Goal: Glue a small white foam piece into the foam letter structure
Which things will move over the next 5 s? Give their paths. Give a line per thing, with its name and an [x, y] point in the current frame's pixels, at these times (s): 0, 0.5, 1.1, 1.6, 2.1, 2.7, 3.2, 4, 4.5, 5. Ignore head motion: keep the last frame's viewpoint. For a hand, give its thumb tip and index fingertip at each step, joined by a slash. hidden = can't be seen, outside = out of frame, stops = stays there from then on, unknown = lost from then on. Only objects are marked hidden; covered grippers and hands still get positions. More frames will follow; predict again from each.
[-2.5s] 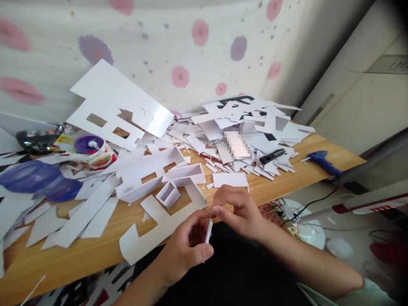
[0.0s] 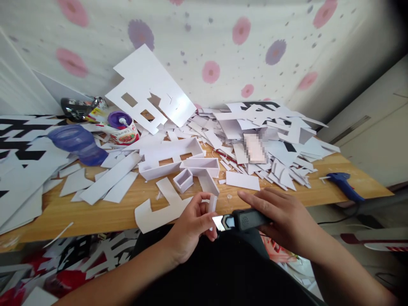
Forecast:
small white foam square: [212, 208] [213, 210] [213, 212] [213, 213] [216, 214] [212, 212] [176, 189] [191, 198] stops
black utility knife: [245, 220] [243, 214] [246, 211] [265, 175] [245, 177] [250, 182] stops
blue hot glue gun: [342, 183] [342, 183] [342, 183] [342, 183] [342, 183] [340, 177] [350, 174] [248, 201] [245, 204] [245, 204]
left hand: [220, 213]/[215, 201] [222, 222]/[214, 199] [225, 228]/[216, 202] [222, 224]/[216, 204] [213, 212]/[227, 210] [208, 201]/[215, 199] [179, 193]/[168, 179] [182, 200]/[181, 198] stops
right hand: [253, 218]/[239, 193] [248, 226]/[236, 193] [248, 222]/[240, 192] [264, 181]/[265, 168] [252, 185]/[250, 175] [324, 174]/[332, 171] [344, 176]/[338, 171] [238, 221]/[226, 207] [229, 220]/[224, 217] [230, 219]/[227, 221]

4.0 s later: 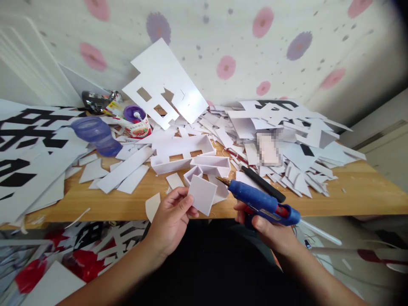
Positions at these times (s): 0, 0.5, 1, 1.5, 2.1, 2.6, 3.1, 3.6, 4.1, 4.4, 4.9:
small white foam square: [202, 195] [200, 193] [200, 193] [200, 193] [198, 190] [196, 187] [195, 185] [195, 187] [193, 188] [191, 186] [194, 187]
blue hot glue gun: [261, 204] [254, 207] [254, 206] [255, 209] [253, 216] [253, 220] [258, 211] [261, 212] stops
left hand: [194, 196]/[192, 194] [197, 196]/[192, 195] [196, 197]/[192, 196] [196, 197]/[192, 196] [195, 195]/[190, 194] [192, 192]/[187, 193] [195, 196]/[191, 192] [192, 195]/[189, 192] [188, 195]/[186, 192] [186, 193]/[183, 193] [193, 196]/[193, 189]
right hand: [252, 224]/[238, 208] [242, 221]/[235, 217] [242, 221]/[238, 222] [242, 222]/[244, 229] [240, 228]/[248, 232] [241, 234]/[247, 237] [251, 226]/[238, 218] [251, 225]/[242, 221] [252, 225]/[244, 224] stops

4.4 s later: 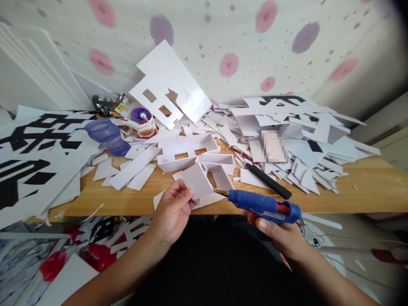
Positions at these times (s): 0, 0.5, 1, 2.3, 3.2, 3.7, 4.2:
blue hot glue gun: [263, 206] [264, 206] [265, 203] [257, 213] [262, 213] [401, 184] hidden
left hand: [192, 189]/[189, 189] [199, 191]/[199, 185] [196, 189]/[193, 190] [194, 186]/[192, 190] [190, 187]/[186, 188] unknown
right hand: [256, 222]/[250, 221] [254, 221]/[250, 221] [252, 217]/[249, 216] [243, 225]/[251, 231] [250, 225]/[256, 227] [376, 184]/[380, 184] unknown

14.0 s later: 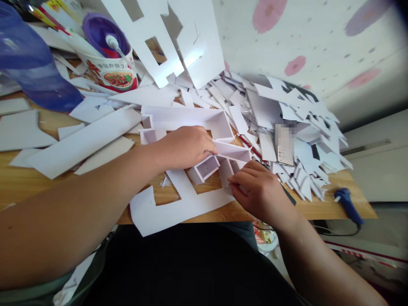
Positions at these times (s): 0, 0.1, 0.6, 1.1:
right hand: [235, 181]/[232, 188] [234, 181]/[231, 187] [234, 180]/[231, 189] [256, 183]/[253, 176]

